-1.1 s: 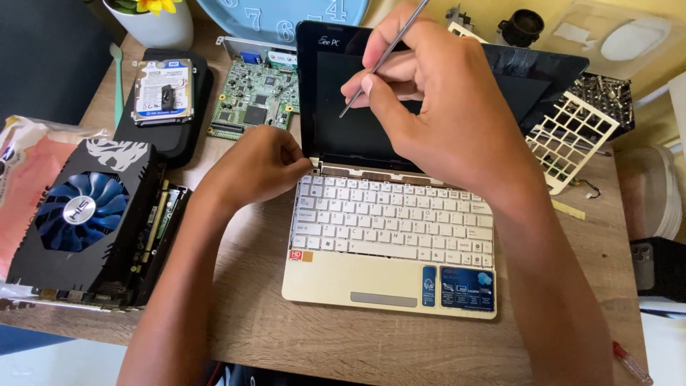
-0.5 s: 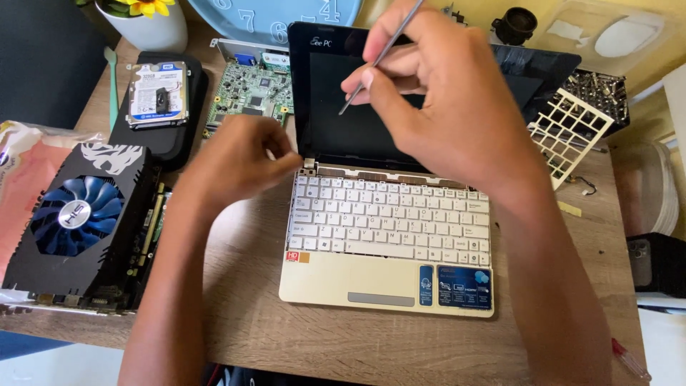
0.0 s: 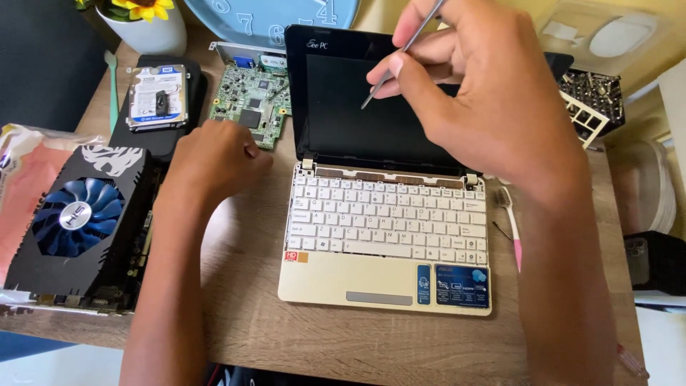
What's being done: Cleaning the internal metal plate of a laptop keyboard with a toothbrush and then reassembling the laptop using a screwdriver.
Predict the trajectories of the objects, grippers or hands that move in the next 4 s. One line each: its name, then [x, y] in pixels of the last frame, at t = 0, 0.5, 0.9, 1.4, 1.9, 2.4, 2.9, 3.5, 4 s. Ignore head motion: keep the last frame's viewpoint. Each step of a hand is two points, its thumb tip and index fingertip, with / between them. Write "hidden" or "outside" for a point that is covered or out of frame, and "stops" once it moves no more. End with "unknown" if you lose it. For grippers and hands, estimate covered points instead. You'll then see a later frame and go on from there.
red-handled screwdriver: [420, 29] [515, 27] [635, 88] [632, 115] [609, 120] [603, 118] [589, 124] [619, 112] [585, 131]
left hand: [257, 159]/[235, 175] [298, 124]/[278, 155] [401, 163]/[383, 186] [642, 120]/outside [628, 118]/outside [650, 112]/outside outside/[616, 108] [664, 114]/[606, 105] [571, 142]/[550, 157]
right hand: [407, 59]/[403, 51] outside/[510, 49] [558, 133]/[543, 132] [548, 163]/[549, 171] [541, 176]/[515, 159] [523, 175]/[529, 191] [518, 178]/[518, 190] [513, 166]/[518, 161] [529, 171]/[526, 186]

